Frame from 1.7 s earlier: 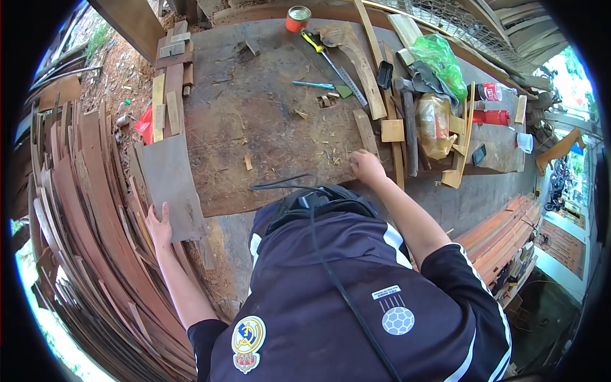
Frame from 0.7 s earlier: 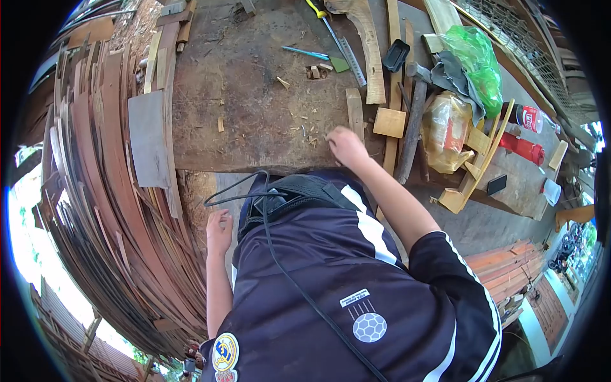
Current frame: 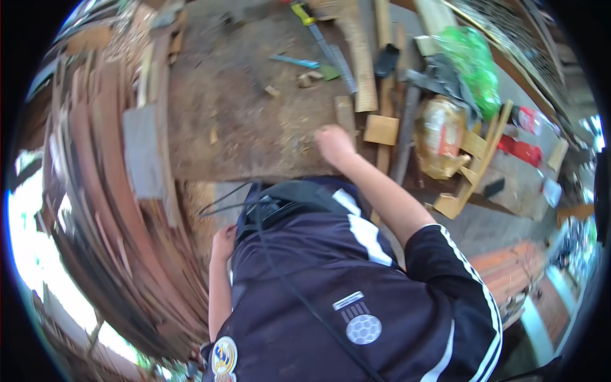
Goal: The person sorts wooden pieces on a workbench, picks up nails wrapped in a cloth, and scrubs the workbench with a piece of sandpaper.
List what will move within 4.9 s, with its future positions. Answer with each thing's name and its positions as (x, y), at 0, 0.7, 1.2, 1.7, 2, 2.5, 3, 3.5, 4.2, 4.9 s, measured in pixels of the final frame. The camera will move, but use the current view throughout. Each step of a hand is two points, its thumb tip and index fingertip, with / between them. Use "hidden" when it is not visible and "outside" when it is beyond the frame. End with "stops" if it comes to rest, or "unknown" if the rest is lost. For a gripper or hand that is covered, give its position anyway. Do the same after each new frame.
dark gray sandpaper cloth: (449, 79) (449, 79) (445, 76) (468, 55) (365, 129) (372, 133) (365, 125) stops
left hand: (233, 230)/(233, 226) (215, 208)/(215, 205) (225, 217)/(225, 214) (186, 194)/(186, 185) (310, 174)/(295, 106) (332, 140)/(331, 142) (277, 123)/(279, 124) (229, 157)/(228, 156) (229, 187)/(228, 184) (221, 154)/(218, 161)
right hand: (324, 142)/(321, 141) (407, 104)/(409, 96) (446, 86)/(452, 85) (491, 99)/(494, 92) (427, 187)/(429, 173) (398, 115)/(402, 116) (377, 127)/(376, 122) (398, 121)/(397, 116) (299, 142)/(300, 141) (378, 121)/(381, 120)

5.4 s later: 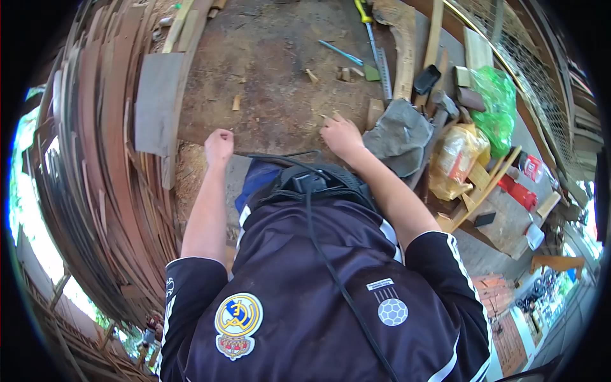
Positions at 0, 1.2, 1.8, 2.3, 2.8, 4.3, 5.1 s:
left hand: (230, 133)/(229, 134) (320, 132)/(314, 132) (339, 132)/(334, 133) (224, 110)/(219, 108) (213, 102)/(212, 100) (221, 32)/(220, 32) (226, 33)/(225, 33)
right hand: (328, 137)/(327, 135) (404, 140)/(404, 140) (381, 142)/(378, 137) (398, 128)/(398, 123) (348, 72)/(346, 70) (279, 4)/(278, 2) (256, 17)/(254, 16)

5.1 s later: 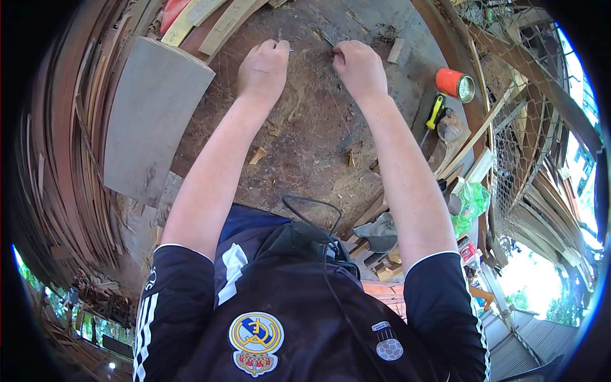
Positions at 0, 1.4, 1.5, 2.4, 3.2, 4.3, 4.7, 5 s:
dark gray sandpaper cloth: (378, 231) (378, 231) (378, 231) (378, 231) (388, 225) (381, 220) (372, 216) (377, 217)
light blue pen: (390, 146) (390, 146) (390, 146) (390, 146) (389, 154) (363, 152) stops
small metal nails: (281, 36) (279, 153) (280, 155) (396, 231) (393, 226) (393, 226) hidden hidden
left hand: (286, 54)/(283, 51) (270, 169)/(268, 163) (274, 175)/(272, 169) (403, 247)/(400, 240) (390, 160)/(392, 152) (362, 231)/(356, 221) (369, 222)/(364, 219) (375, 222)/(369, 220)
right hand: (340, 57)/(336, 51) (358, 94)/(360, 83) (377, 133)/(377, 126) (406, 241)/(405, 236) (405, 240)/(413, 233) (410, 224)/(417, 216) (382, 244)/(384, 240) (368, 250)/(379, 241)

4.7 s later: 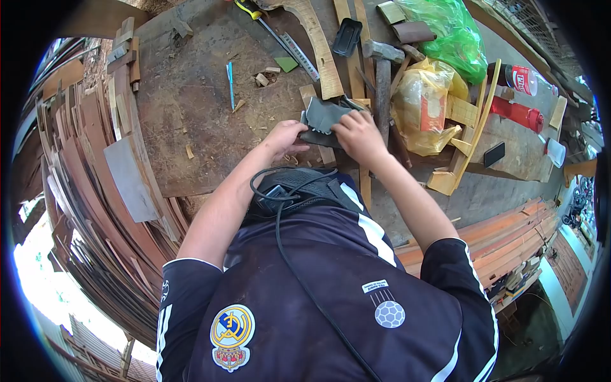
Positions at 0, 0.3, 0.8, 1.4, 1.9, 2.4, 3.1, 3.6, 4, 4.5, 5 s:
dark gray sandpaper cloth: (326, 120) (334, 117) (332, 108) (338, 137) (327, 138) (303, 138) (221, 18) (210, 15) (196, 71) (188, 84) (184, 6)
small wooden block: (182, 28) (182, 28) (182, 28) (182, 28) (182, 28) (182, 28) (182, 28) (167, 72) (158, 113) hidden hidden
left hand: (307, 126)/(309, 128) (315, 121)/(316, 124) (310, 112)/(316, 108) (325, 143)/(324, 118) (305, 127)/(313, 129) (279, 126)/(290, 140) (196, 160)/(199, 158) (175, 27)/(166, 27) (150, 112)/(149, 105) (182, 206)/(184, 208) (202, 208)/(207, 206)
right hand: (340, 135)/(337, 129) (334, 154)/(329, 134) (347, 117)/(346, 98) (326, 135)/(334, 127) (311, 145)/(314, 108) (284, 155)/(293, 122) (216, 24)/(209, 18) (201, 21)/(197, 15) (187, 72)/(183, 67) (179, 84)/(175, 80) (183, 11)/(179, 7)

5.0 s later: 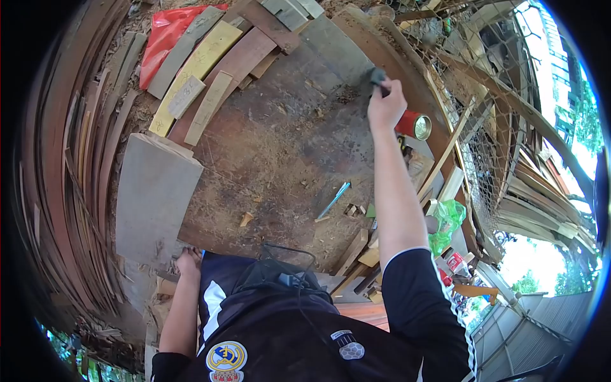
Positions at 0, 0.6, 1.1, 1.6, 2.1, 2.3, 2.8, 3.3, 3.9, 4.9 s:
flat gray board: (156, 198) (158, 198) (163, 195) (167, 196) (166, 187) (159, 186) (149, 211) stops
dark gray sandpaper cloth: (379, 80) (378, 73) (339, 78) (234, 175) (265, 169) (268, 198) (289, 215) (294, 243) (329, 256) (222, 270)
left hand: (185, 246)/(190, 245) (184, 235)/(186, 231) (188, 239)/(185, 237) (195, 242)/(188, 242) (191, 231)/(188, 227) (187, 224)/(185, 223) (212, 293)/(207, 293) (241, 314)/(237, 310) (243, 307)/(237, 303) (205, 325)/(205, 322)
right hand: (378, 90)/(382, 85) (379, 76)/(383, 77) (347, 81)/(348, 76) (257, 170)/(248, 168) (282, 179)/(270, 168) (277, 205)/(276, 201) (299, 220)/(297, 213) (303, 245)/(298, 243) (329, 255)/(333, 252) (224, 271)/(225, 267)

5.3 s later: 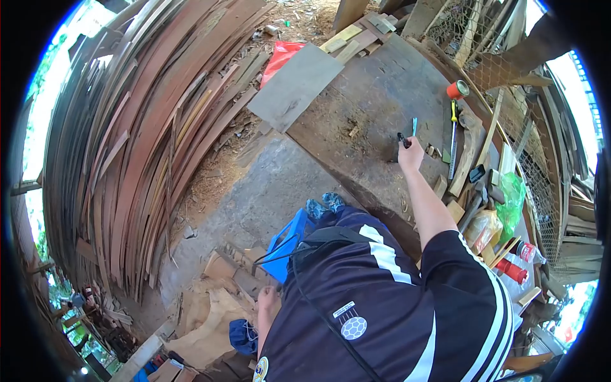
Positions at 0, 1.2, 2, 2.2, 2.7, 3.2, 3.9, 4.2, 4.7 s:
dark gray sandpaper cloth: (403, 141) (316, 150) (390, 103) (344, 117) (367, 106) (308, 126) (426, 89) (363, 65) (296, 172)
left hand: (273, 285)/(274, 286) (286, 270)/(284, 271) (285, 274)/(283, 275) (289, 264)/(285, 264) (283, 270)/(282, 270) (299, 278)/(296, 278) (296, 285)/(293, 283) (296, 283)/(292, 282) (299, 277)/(295, 275)
right hand: (400, 142)/(405, 141) (326, 153)/(323, 147) (393, 104)/(393, 101) (351, 125)/(348, 119) (366, 105)/(370, 107) (315, 129)/(310, 124) (426, 86)/(429, 88) (370, 67)/(366, 63) (302, 163)/(296, 161)

